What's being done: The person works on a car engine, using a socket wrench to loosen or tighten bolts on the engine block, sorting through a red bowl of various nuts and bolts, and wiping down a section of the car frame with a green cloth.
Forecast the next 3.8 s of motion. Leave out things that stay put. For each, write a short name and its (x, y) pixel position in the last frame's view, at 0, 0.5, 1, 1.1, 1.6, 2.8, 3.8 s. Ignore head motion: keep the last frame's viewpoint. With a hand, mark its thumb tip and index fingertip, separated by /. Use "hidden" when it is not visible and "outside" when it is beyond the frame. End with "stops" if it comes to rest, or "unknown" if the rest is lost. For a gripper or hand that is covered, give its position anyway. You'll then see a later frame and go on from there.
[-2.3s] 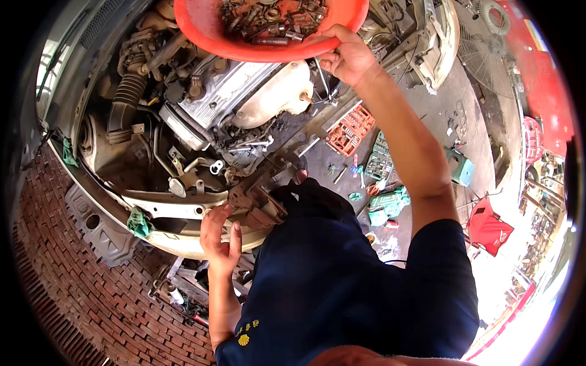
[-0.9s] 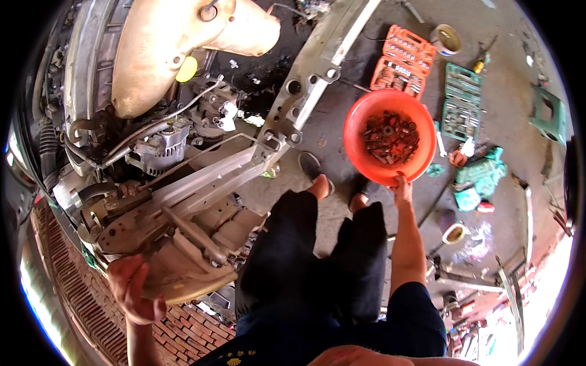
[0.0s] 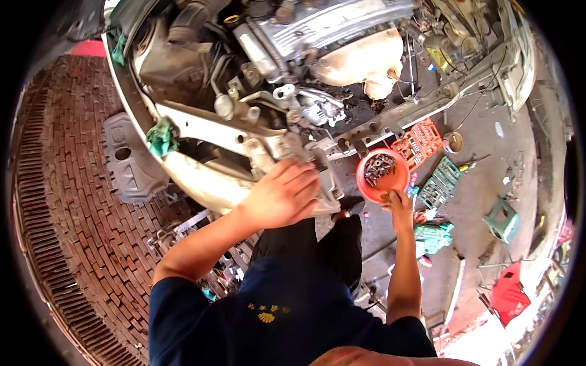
red plastic bowl of nuts and bolts: (383, 176) (367, 165) stops
small metal bolt: hidden (327, 129) (225, 55) (222, 68) (235, 85) (238, 89) hidden
left hand: (311, 206)/(315, 186) (216, 181)/(220, 154) (341, 111)/(340, 100) (345, 104)/(349, 95) (359, 106)/(369, 98) (364, 111)/(374, 102) (352, 124)/(360, 114)
right hand: (394, 192)/(389, 191) (352, 124)/(347, 118) (226, 53)/(231, 52) (224, 65)/(229, 62) (242, 87)/(242, 84) (245, 89)/(244, 88) (246, 98)/(248, 98)

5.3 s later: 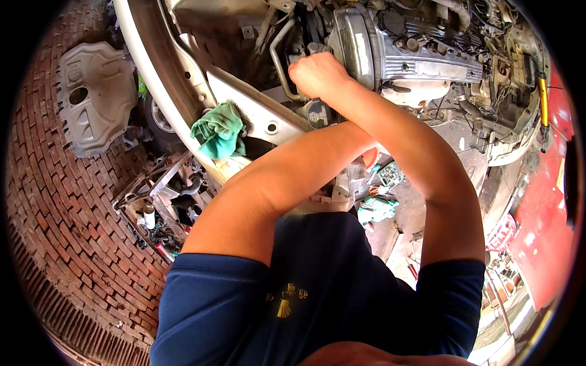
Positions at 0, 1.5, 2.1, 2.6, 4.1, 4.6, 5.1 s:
left hand: (407, 151)/(407, 139) (415, 150)/(414, 139) (416, 150)/(414, 139) (413, 152)/(410, 141) (400, 153)/(395, 143) (394, 151)/(387, 141) (387, 148)/(379, 138)

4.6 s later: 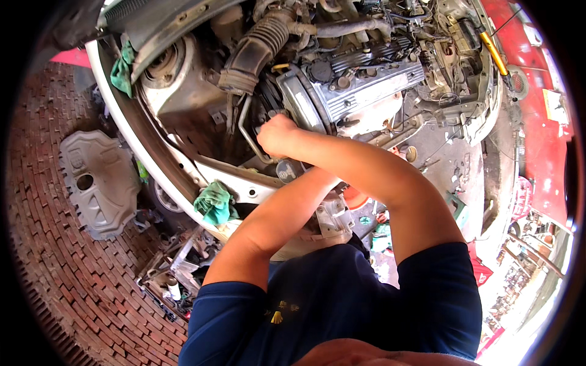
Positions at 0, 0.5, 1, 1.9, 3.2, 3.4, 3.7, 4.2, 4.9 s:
left hand: (366, 176)/(359, 170) (360, 176)/(352, 170) (359, 175)/(350, 170) (349, 174)/(339, 168) (354, 167)/(340, 163) (353, 167)/(339, 164) (356, 167)/(340, 164) (362, 172)/(345, 168) (347, 162)/(338, 156)
right hand: (273, 147)/(272, 144) (270, 147)/(271, 145) (271, 146)/(272, 145) (262, 148)/(260, 144) (239, 140)/(241, 134) (239, 141)/(240, 134) (238, 147)/(236, 140) (262, 149)/(259, 145) (251, 147)/(253, 142)

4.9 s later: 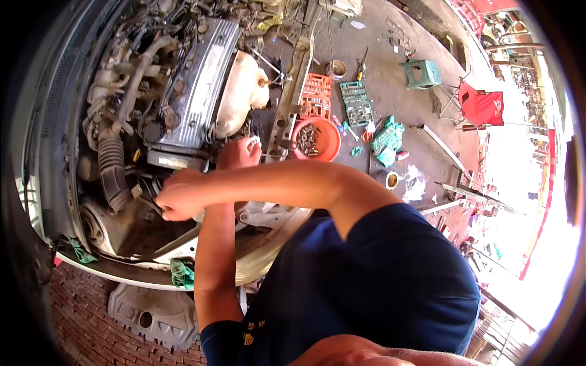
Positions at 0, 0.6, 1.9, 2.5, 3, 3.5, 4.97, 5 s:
ratchet socket wrench with black grip: hidden hidden hidden (304, 17) (194, 181) (198, 178) (190, 170) (191, 170)
left hand: (260, 146)/(252, 148) (257, 145)/(253, 150) (263, 145)/(256, 151) (255, 144)/(247, 144) (170, 220)/(160, 200) (187, 217)/(177, 203) (183, 199)/(186, 188) (183, 200)/(186, 190)
right hand: (174, 213)/(177, 206) (370, 212)/(373, 211) outside (305, 49)/(308, 51) (220, 172)/(228, 155) (217, 163)/(214, 146) (200, 149)/(191, 141) (200, 149)/(191, 141)

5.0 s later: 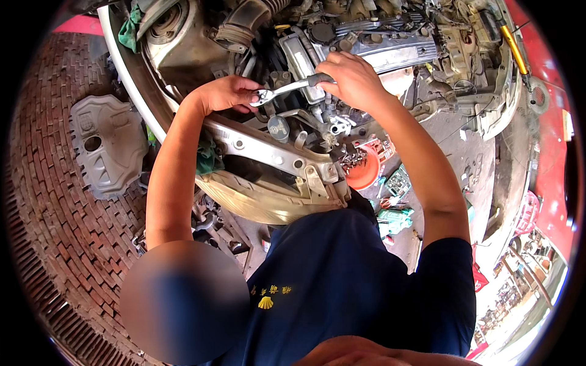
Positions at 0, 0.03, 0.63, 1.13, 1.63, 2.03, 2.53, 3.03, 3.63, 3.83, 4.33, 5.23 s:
ratchet socket wrench with black grip: (292, 87) (293, 88) (295, 103) (293, 102) (296, 104) (292, 82) (292, 84) (290, 84) (299, 94) (298, 97) (294, 98) (296, 109)
left hand: (258, 99)/(266, 93) (258, 100)/(265, 95) (262, 100)/(262, 100) (262, 97)/(262, 98) (266, 97)/(265, 98) (268, 94)/(266, 96) (261, 81)/(261, 86) (263, 98)/(259, 98) (293, 104)/(273, 100) (289, 105)/(271, 101) (290, 79)/(267, 98) (286, 79)/(266, 93)
right hand: (322, 84)/(322, 71) (322, 84)/(322, 71) (325, 108)/(330, 94) (325, 114)/(329, 100) (327, 116)/(330, 102) (325, 79)/(323, 68) (323, 94)/(322, 83) (324, 77)/(313, 67) (324, 101)/(317, 86) (322, 103)/(316, 88) (321, 105)/(316, 88) (317, 120)/(318, 105)

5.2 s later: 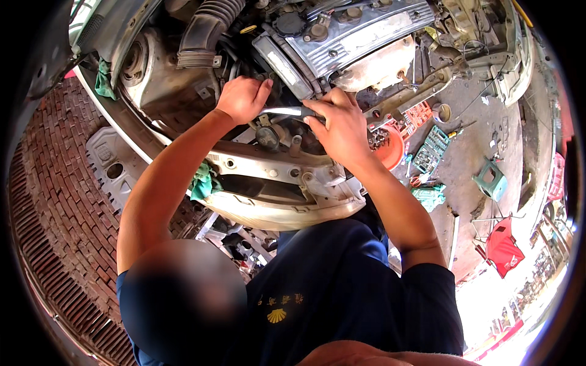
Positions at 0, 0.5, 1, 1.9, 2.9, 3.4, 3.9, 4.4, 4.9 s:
ratchet socket wrench with black grip: (287, 111) (281, 95) (287, 104) (420, 166) (398, 171) (389, 172) (393, 167) (398, 173) (410, 250)
left hand: (270, 82)/(255, 100) (262, 76)/(252, 95) (269, 79)/(255, 97) (298, 175)/(295, 162) (315, 131)/(308, 119) (326, 148)/(311, 134) (325, 153)/(315, 137) (327, 153)/(322, 147) (331, 152)/(324, 143)
right hand: (310, 120)/(308, 103) (308, 89)/(299, 79) (311, 110)/(307, 94) (400, 177)/(401, 188) (392, 182)/(397, 182) (385, 186)/(392, 189) (388, 182)/(393, 180) (394, 185)/(396, 187) (399, 264)/(405, 259)

